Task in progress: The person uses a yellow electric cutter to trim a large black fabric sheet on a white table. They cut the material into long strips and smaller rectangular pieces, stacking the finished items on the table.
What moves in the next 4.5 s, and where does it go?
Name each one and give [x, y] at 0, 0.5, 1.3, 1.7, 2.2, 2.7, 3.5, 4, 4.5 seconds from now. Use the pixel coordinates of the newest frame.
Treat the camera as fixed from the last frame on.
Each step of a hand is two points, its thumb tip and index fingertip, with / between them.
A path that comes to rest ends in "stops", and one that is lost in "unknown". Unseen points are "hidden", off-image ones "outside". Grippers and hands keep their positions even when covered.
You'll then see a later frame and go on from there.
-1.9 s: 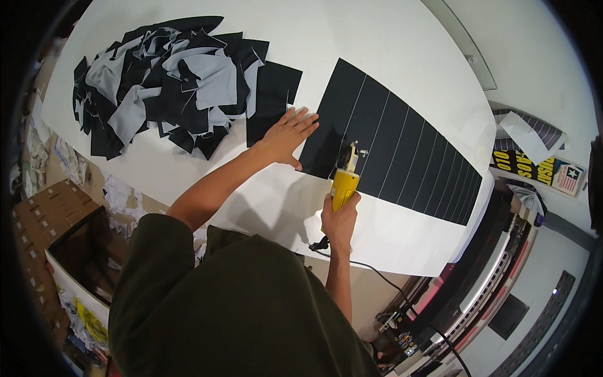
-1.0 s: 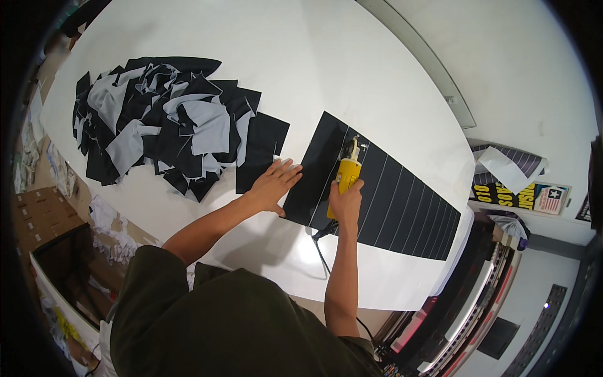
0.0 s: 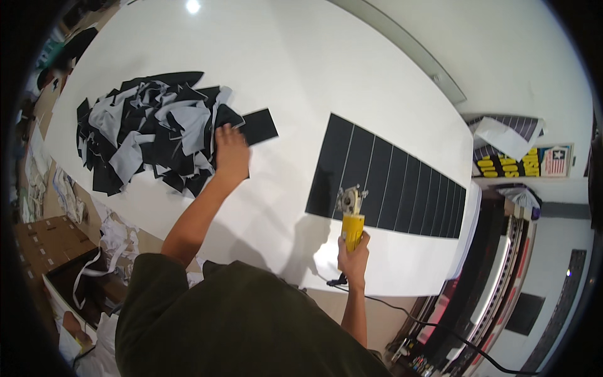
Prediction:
yellow electric fabric cutter: [352, 222] [334, 256] [342, 228] [350, 202] [357, 170] [362, 149] [377, 230] [357, 258] [361, 244]
black fabric strip: [249, 130] [272, 147] stops
black fabric strip: [329, 165] [329, 165] [329, 165] [329, 165] [329, 165] [329, 165] [248, 132] stops
left hand: [248, 168]/[244, 135] [301, 211]/[317, 171] [302, 212]/[317, 173] unknown
right hand: [342, 239]/[360, 232] [324, 270]/[340, 266] [331, 243]/[345, 241] [339, 216]/[354, 215] [348, 184]/[363, 183] [352, 161]/[368, 161] [367, 246]/[380, 241] [347, 273]/[361, 268] [352, 258]/[366, 253]

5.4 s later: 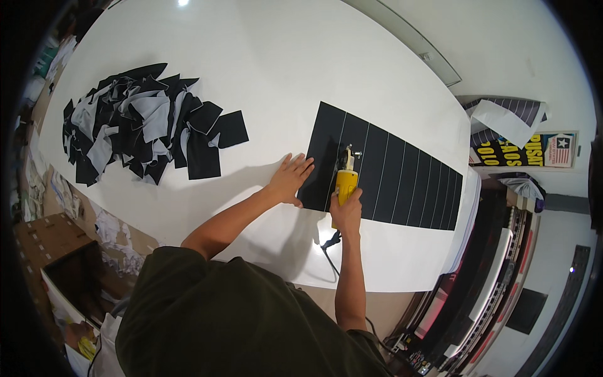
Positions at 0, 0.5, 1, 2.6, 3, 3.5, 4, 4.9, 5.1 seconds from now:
yellow electric fabric cutter: [347, 179] [353, 150] [356, 131] [344, 241] [347, 227] [356, 193] [364, 159] [381, 145] [388, 197]
black fabric strip: hidden hidden hidden [334, 163] [334, 163] [334, 163] [334, 163] [286, 145] [212, 131]
left hand: [298, 207]/[311, 166] [300, 208]/[311, 167] [299, 208]/[311, 167] [309, 211]/[325, 170] [310, 211]/[325, 170] [311, 212]/[325, 171] [312, 213]/[326, 172] [270, 183]/[275, 140] [250, 144]/[245, 129]
right hand: [336, 194]/[351, 194] [343, 164]/[359, 164] [346, 142]/[362, 142] [333, 255]/[349, 251] [337, 243]/[353, 238] [345, 210]/[361, 206] [354, 175]/[369, 174] [374, 157]/[388, 158] [377, 208]/[389, 207]

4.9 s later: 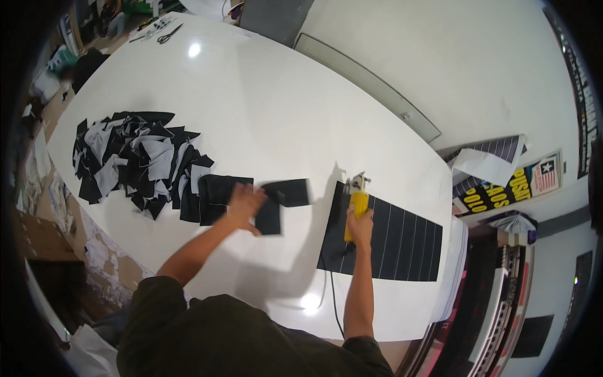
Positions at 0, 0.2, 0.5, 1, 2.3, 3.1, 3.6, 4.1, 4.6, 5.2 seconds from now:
yellow electric fabric cutter: [358, 201] [365, 248] [345, 302] [318, 300] [336, 243] [345, 202] [364, 235] [335, 313] [326, 301] [333, 278]
black fabric strip: [270, 201] [206, 182] [215, 188] [215, 188] [215, 188] [215, 188] hidden hidden hidden hidden
black fabric strip: [333, 226] [333, 226] [333, 226] [333, 226] [333, 226] [333, 226] [231, 191] [222, 189] stops
left hand: [255, 235]/[261, 196] [239, 198]/[235, 184] [320, 260]/[331, 226] [288, 260]/[306, 223] unknown
right hand: [351, 212]/[365, 213] [354, 259]/[367, 258] [333, 314]/[351, 310] [307, 315]/[323, 310] [326, 257]/[340, 256] [336, 213]/[352, 213] [354, 246]/[367, 245] [325, 325]/[342, 322] [315, 313]/[331, 309] [322, 291]/[338, 288]

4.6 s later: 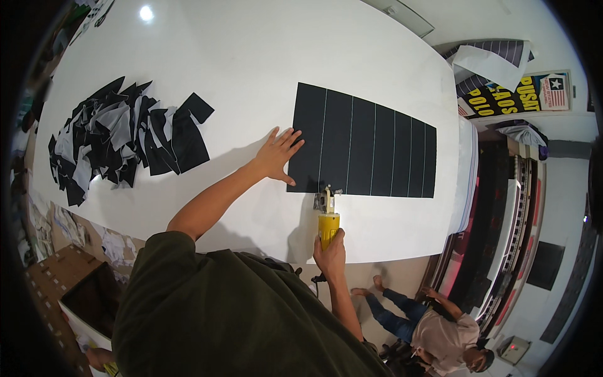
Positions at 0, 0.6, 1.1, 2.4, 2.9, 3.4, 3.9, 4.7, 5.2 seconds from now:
yellow electric fabric cutter: [329, 221] [332, 194] [336, 157] [347, 95] [362, 175] [315, 182] [310, 175] [302, 178] [299, 205]
black fabric strip: [307, 138] [307, 138] [307, 138] [299, 133] [162, 157] [176, 146] stops
left hand: [291, 185]/[301, 141] [292, 184]/[301, 142] [292, 186]/[301, 142] [289, 181]/[296, 137] [196, 146]/[177, 128] [210, 207]/[196, 193] [237, 278]/[235, 281] [188, 277]/[191, 279] [181, 206]/[173, 212]
right hand: [319, 238]/[336, 231] [322, 211]/[339, 205] [327, 175]/[344, 169] [339, 106]/[356, 105] [357, 183]/[366, 178] [313, 191]/[321, 183] [307, 180]/[310, 176] [297, 192]/[305, 192] [295, 223]/[304, 216]

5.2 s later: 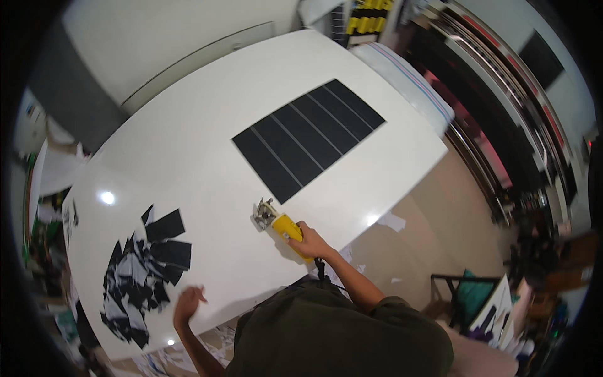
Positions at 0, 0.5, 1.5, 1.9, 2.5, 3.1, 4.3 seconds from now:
yellow electric fabric cutter: [285, 225] [338, 251] [292, 259] [286, 251] [269, 224] [244, 188] [256, 173]
black fabric strip: [266, 165] [266, 165] [266, 165] [266, 165] [266, 165] [266, 165] [137, 256]
left hand: [208, 290]/[208, 299] [294, 197]/[275, 172] unknown
right hand: [290, 240]/[299, 229] [334, 265]/[346, 256] [295, 279]/[305, 266] [288, 270]/[299, 260] [272, 242]/[283, 229] [246, 204]/[257, 192] [256, 188]/[275, 178]

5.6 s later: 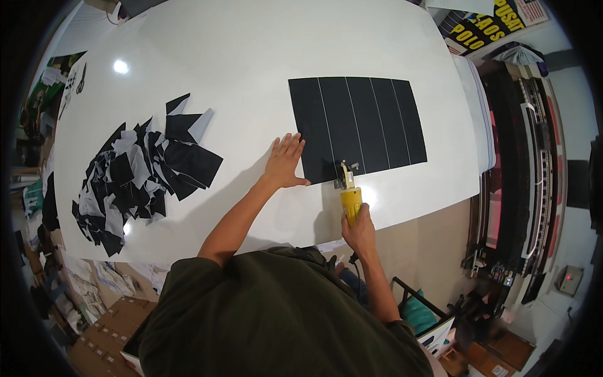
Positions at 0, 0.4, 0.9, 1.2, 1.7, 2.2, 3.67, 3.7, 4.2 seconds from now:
yellow electric fabric cutter: [351, 196] [348, 169] [344, 133] [340, 113] [335, 89] [367, 120] [349, 197] [349, 195] [344, 157]
black fabric strip: [312, 131] [312, 131] [312, 131] [312, 131] [312, 131] [190, 152] [199, 154] stops
left hand: [307, 185]/[302, 141] [309, 185]/[302, 142] [311, 185]/[304, 143] [311, 185]/[305, 143] [312, 186]/[305, 143] [224, 138]/[212, 126] [303, 181]/[302, 138] [303, 181]/[302, 138] unknown
right hand: [345, 216]/[359, 209] [344, 187]/[358, 182] [338, 151]/[355, 144] [335, 129]/[351, 124] [329, 102]/[346, 96] [363, 136]/[376, 134] [343, 215]/[357, 209] [343, 213]/[357, 207] [339, 175]/[354, 169]

